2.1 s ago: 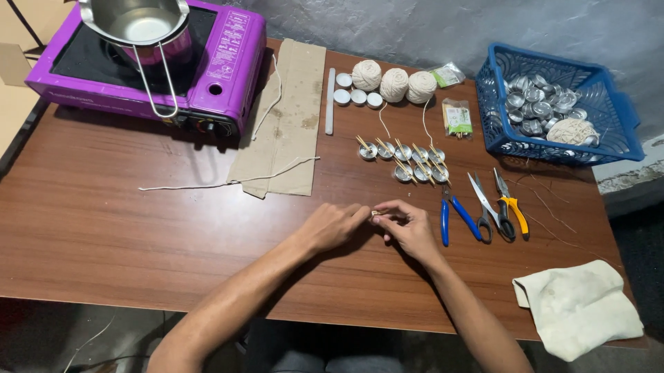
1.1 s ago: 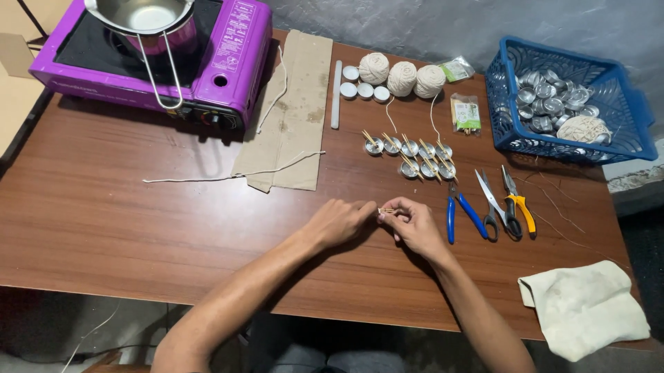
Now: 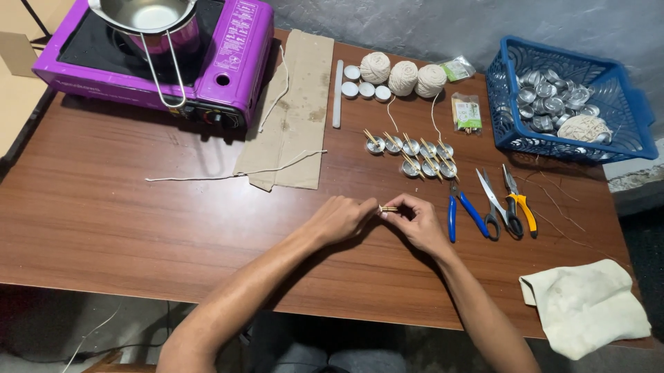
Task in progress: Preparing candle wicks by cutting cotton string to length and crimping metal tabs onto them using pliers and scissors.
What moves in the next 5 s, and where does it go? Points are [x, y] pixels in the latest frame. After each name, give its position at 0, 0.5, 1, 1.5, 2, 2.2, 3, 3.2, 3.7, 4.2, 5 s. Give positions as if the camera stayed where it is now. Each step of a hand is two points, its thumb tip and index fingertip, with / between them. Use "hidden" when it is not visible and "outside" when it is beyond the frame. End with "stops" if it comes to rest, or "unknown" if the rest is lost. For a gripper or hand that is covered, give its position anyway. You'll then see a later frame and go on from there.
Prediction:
left hand: [370, 218]/[374, 212] [371, 220]/[375, 212] [371, 221]/[375, 211] [370, 220]/[376, 210] [371, 212]/[373, 212] [372, 211]/[369, 219] [373, 213]/[368, 229] stops

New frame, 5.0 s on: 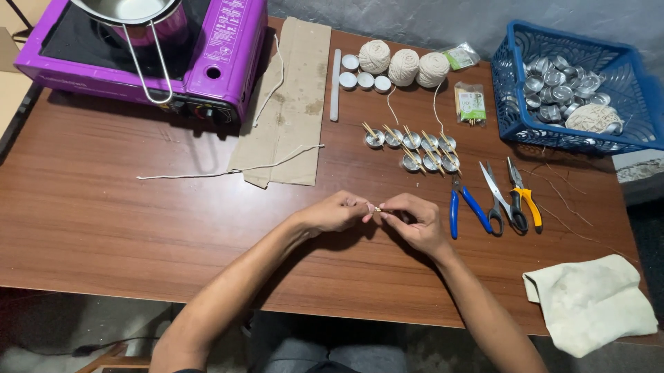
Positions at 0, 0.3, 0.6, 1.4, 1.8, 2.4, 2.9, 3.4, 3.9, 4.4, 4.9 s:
yellow and black needle-nose pliers: [520, 191] [520, 191] [520, 191] [520, 191] [520, 191] [520, 191] [520, 191] [520, 191] [520, 191] [522, 190] [552, 193]
right hand: [381, 214]/[379, 207] [382, 214]/[377, 212] [382, 212]/[381, 213] [378, 213]/[377, 208] [382, 214]/[382, 200] [382, 211]/[378, 217] [383, 209]/[377, 215] [402, 204]/[396, 199] [510, 202]/[522, 205] [508, 200]/[519, 208] [548, 201]/[556, 203]

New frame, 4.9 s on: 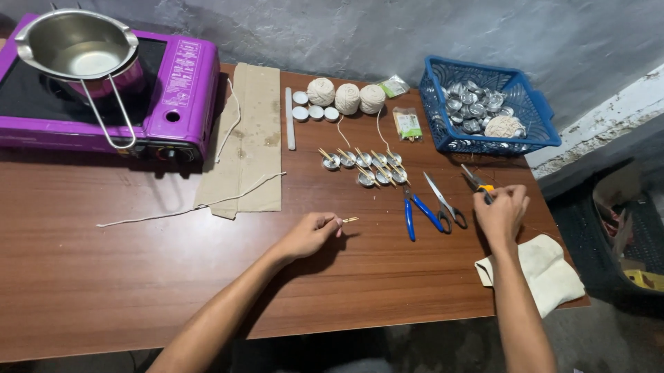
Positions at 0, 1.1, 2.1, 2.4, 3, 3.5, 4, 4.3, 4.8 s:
yellow and black needle-nose pliers: [483, 189] [356, 253] [355, 248] [356, 250] [356, 251] [360, 247] [358, 247] [361, 247] [380, 222]
right hand: [484, 196]/[490, 198] [372, 259]/[356, 265] [370, 258]/[362, 271] [361, 259]/[362, 255] [359, 277]/[356, 268] [367, 276]/[353, 263] [364, 276]/[350, 264] [372, 276]/[358, 262] [363, 238]/[371, 223]

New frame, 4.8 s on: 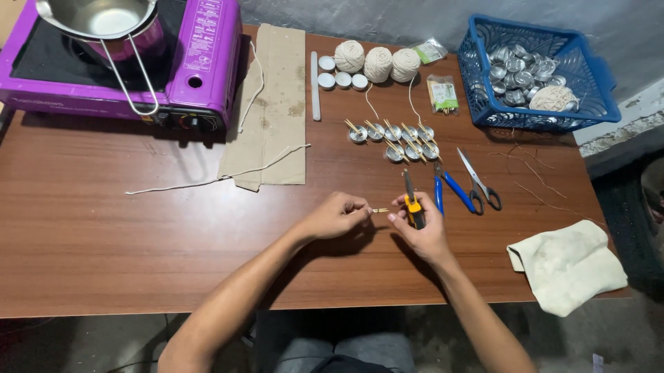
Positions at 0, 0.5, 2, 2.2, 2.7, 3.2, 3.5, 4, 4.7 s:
pair of wooden toothpicks bound with wire: [378, 210] [370, 207] [372, 188] [372, 186] [375, 188] [375, 190] [376, 189] [369, 181] [366, 185]
yellow and black needle-nose pliers: [412, 202] [390, 204] [393, 193] [392, 195] [391, 197] [392, 199] [392, 199] [395, 192] [391, 215]
left hand: [370, 212]/[366, 225] [365, 208]/[363, 223] [363, 186]/[362, 205] [364, 187]/[362, 205] [365, 189]/[364, 206] [366, 191]/[365, 209] [367, 191]/[366, 209] [360, 181]/[361, 200] [360, 190]/[360, 202]
right hand: [389, 216]/[399, 201] [376, 214]/[380, 201] [390, 206]/[388, 182] [387, 209]/[386, 184] [391, 210]/[388, 189] [394, 206]/[388, 192] [395, 204]/[390, 192] [397, 210]/[390, 180] [398, 243]/[375, 224]

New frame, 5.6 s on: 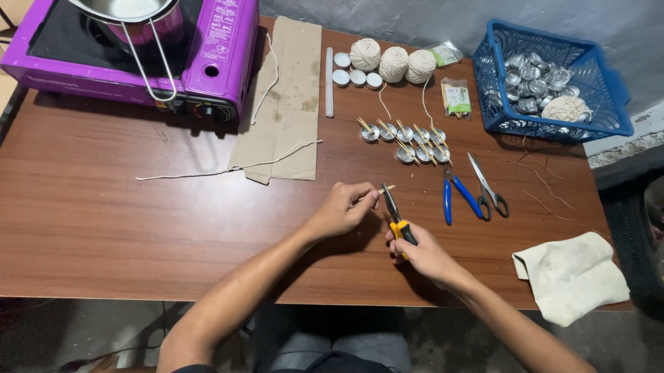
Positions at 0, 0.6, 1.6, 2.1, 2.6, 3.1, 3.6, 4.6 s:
pair of wooden toothpicks bound with wire: [382, 191] [381, 189] [380, 190] [372, 176] [365, 177] [367, 179] [370, 179] [373, 189]
yellow and black needle-nose pliers: [398, 225] [397, 224] [399, 221] [409, 209] [387, 218] [386, 216] [389, 218] [429, 194]
left hand: [379, 196]/[378, 209] [377, 193]/[378, 206] [374, 194]/[374, 207] [364, 183]/[364, 198] [361, 183]/[361, 197] [365, 183]/[365, 197] [368, 184]/[368, 198] [363, 193]/[365, 205]
right hand: [394, 247]/[388, 244] [398, 251]/[388, 241] [405, 247]/[388, 235] [407, 231]/[405, 190] [390, 239]/[383, 198] [390, 236]/[376, 202] [390, 237]/[381, 229] [423, 216]/[409, 186]

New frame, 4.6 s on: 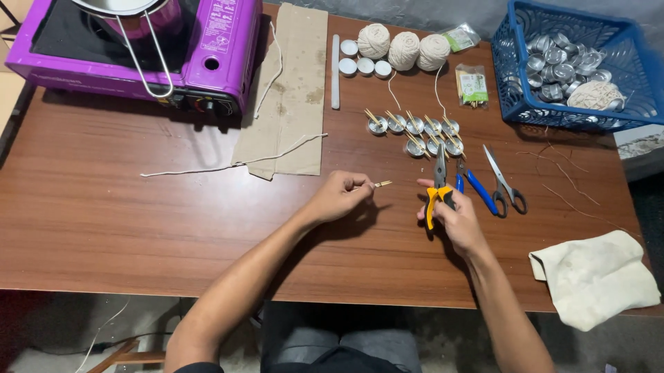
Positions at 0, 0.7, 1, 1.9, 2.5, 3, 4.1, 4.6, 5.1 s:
pair of wooden toothpicks bound with wire: [380, 184] [386, 199] [388, 204] stops
yellow and black needle-nose pliers: [440, 190] [424, 200] [420, 202] [420, 203] [421, 202] [421, 202] [424, 205] stops
left hand: [369, 189]/[371, 201] [375, 200]/[372, 214] [379, 204]/[374, 217] [381, 204]/[376, 218] stops
right hand: [432, 212]/[419, 180] [430, 203]/[420, 189] [427, 206]/[417, 192] [430, 205]/[417, 193] [433, 205]/[417, 193] [433, 206]/[417, 193] [428, 200]/[432, 193] [433, 197]/[433, 193] [436, 197]/[432, 193]

